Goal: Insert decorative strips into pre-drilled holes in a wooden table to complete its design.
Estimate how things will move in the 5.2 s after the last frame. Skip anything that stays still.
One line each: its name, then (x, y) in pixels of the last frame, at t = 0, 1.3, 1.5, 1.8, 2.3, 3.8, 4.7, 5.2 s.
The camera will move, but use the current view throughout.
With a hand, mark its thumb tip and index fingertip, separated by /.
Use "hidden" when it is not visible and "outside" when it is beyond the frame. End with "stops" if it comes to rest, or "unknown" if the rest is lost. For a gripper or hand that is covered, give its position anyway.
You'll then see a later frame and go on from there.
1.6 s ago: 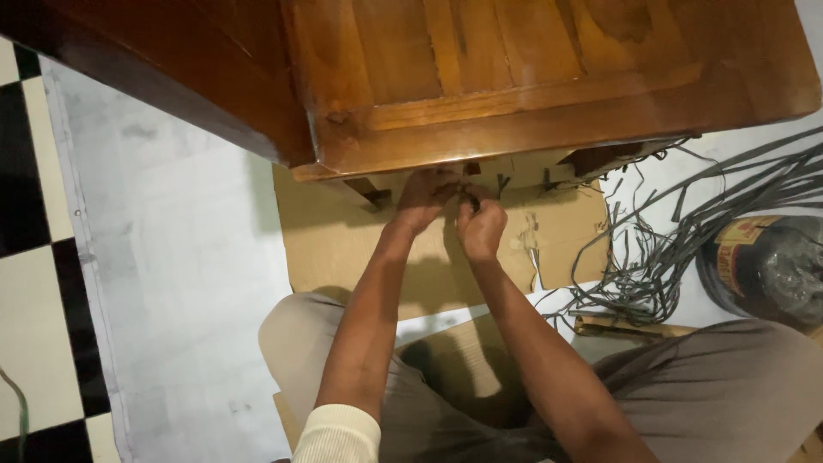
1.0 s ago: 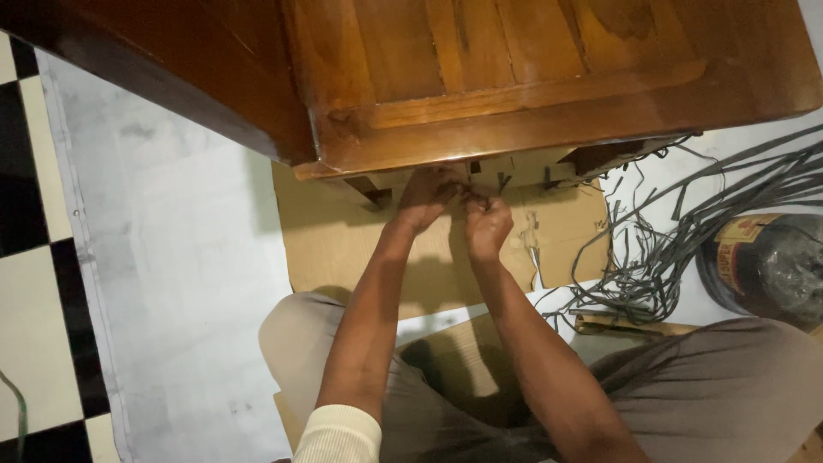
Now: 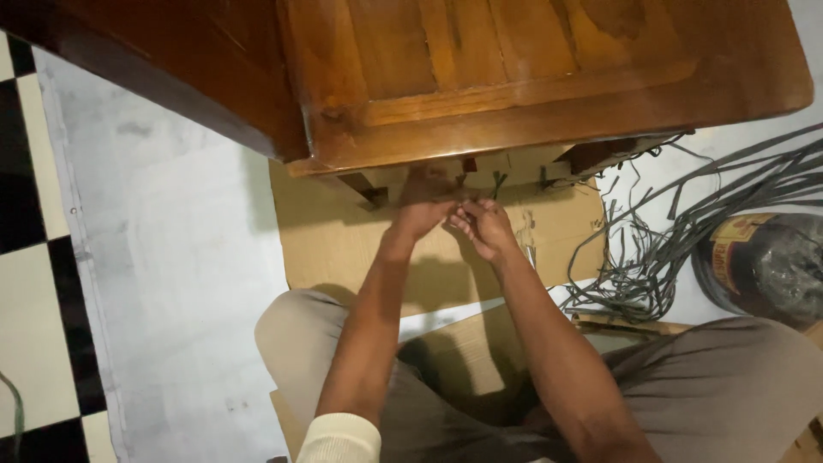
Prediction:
short dark raffia strip: (459, 195) (457, 192) (456, 193) (455, 193) (453, 190) (449, 184) (455, 163) (455, 163)
left hand: (462, 197)/(457, 189) (457, 197)/(455, 206) (452, 197)/(446, 195) (448, 192)/(449, 183) (446, 173)/(442, 167) (447, 186)/(447, 179) (530, 268)/(536, 258) (531, 286)/(535, 277)
right hand: (466, 201)/(463, 204) (463, 202)/(457, 203) (460, 200)/(455, 198) (463, 201)/(466, 199) (464, 202)/(465, 199) (460, 229)/(464, 229) (541, 280)/(541, 284) (598, 269)/(594, 268)

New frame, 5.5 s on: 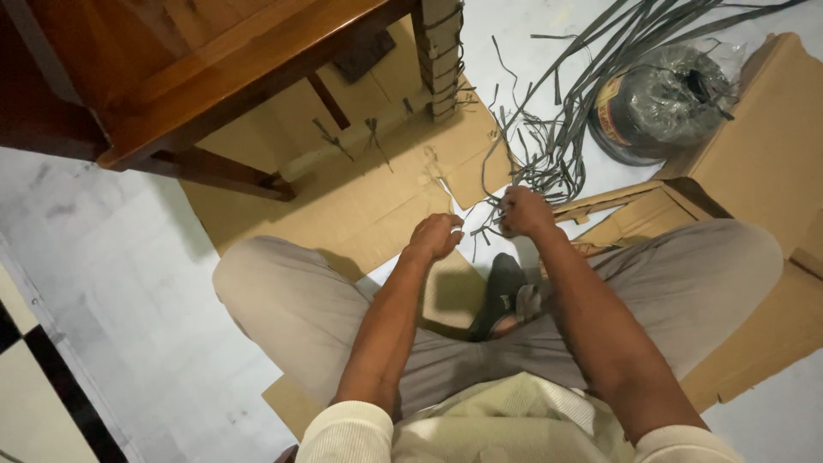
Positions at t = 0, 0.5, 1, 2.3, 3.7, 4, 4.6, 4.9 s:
short dark raffia strip: hidden (500, 203) (496, 206) (470, 195) (379, 197) (360, 201) (356, 189) (349, 193)
left hand: (460, 235)/(461, 224) (460, 235)/(459, 223) (459, 235)/(459, 224) (474, 203)/(470, 196) (375, 197)/(366, 202) (336, 199)/(332, 199) (317, 167)/(320, 161) (333, 167)/(330, 163)
right hand: (506, 220)/(510, 212) (508, 198)/(505, 195) (503, 207)/(504, 209) (474, 188)/(472, 185) (385, 204)/(389, 209) (381, 201)/(386, 206) (363, 192)/(359, 199) (349, 192)/(350, 190)

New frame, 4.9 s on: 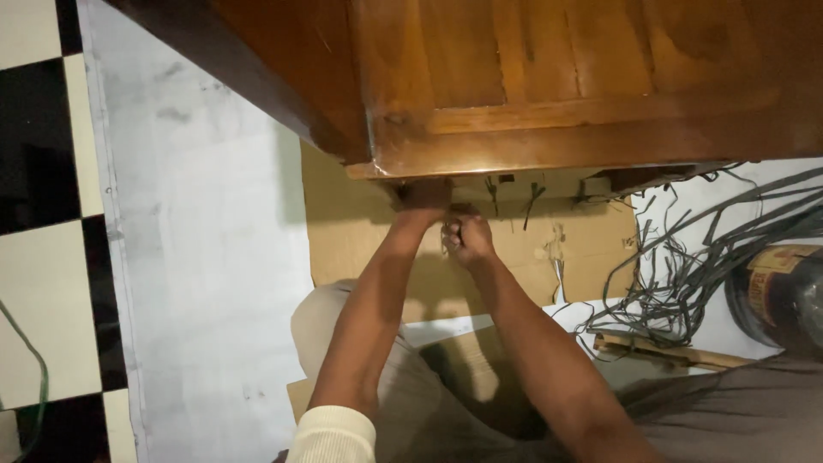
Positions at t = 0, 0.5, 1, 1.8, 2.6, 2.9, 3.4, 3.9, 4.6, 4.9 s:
short dark raffia strip: (453, 216) (451, 208) (449, 204) (457, 175) (456, 200) (455, 201) (459, 190) (457, 191) (460, 188) (461, 185)
left hand: (449, 185)/(446, 179) (447, 158)/(437, 159) (445, 173)/(443, 171) (443, 193)/(453, 169) (451, 190)/(451, 175) (451, 183)/(451, 171) (453, 184)/(461, 180) (456, 188)/(459, 185) (452, 183)/(457, 180) (451, 178)/(460, 166)
right hand: (455, 215)/(457, 215) (453, 216)/(450, 224) (456, 218)/(451, 217) (455, 164)/(458, 161) (456, 203)/(447, 196) (454, 208)/(446, 205) (463, 209)/(461, 205) (464, 206)/(464, 196) (471, 197)/(471, 195) (468, 195)/(461, 194)

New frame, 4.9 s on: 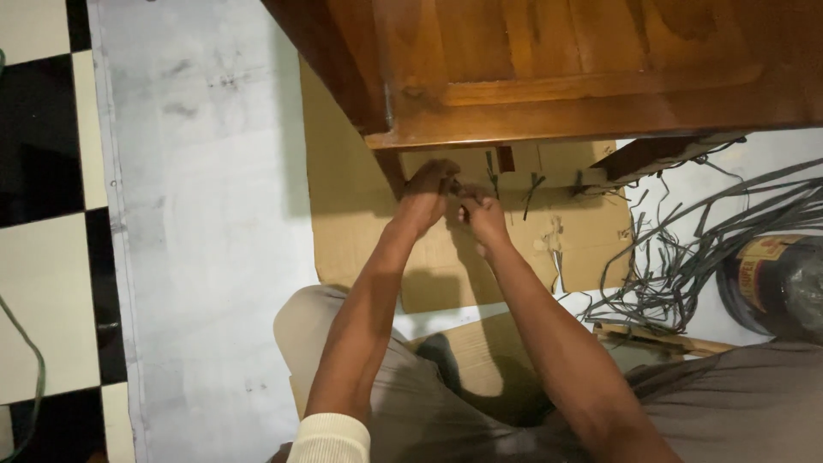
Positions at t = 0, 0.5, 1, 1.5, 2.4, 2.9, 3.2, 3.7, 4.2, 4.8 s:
left hand: (447, 180)/(455, 168) (451, 183)/(450, 179) (435, 165)/(435, 165) (432, 161)/(433, 156) (451, 175)/(451, 173) (443, 187)/(449, 157) (447, 188)/(452, 184) stops

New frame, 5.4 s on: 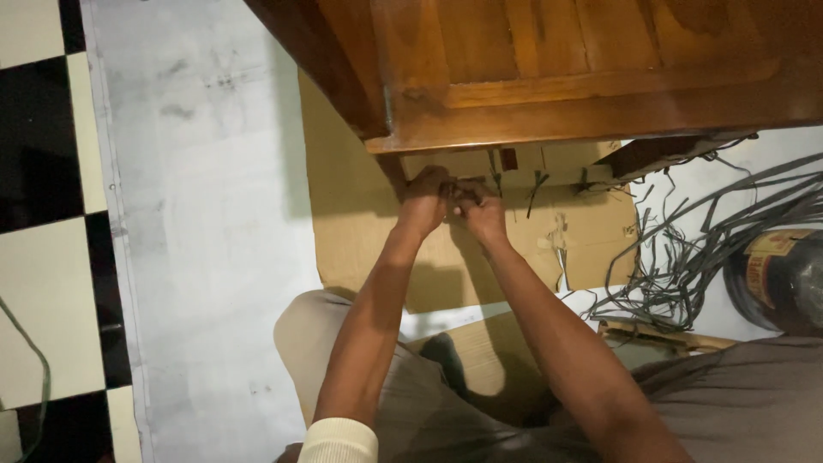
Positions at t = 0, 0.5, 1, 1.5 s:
right hand: (460, 200)/(455, 188) (460, 208)/(459, 216) (463, 227)/(461, 229) (487, 241)/(485, 240)

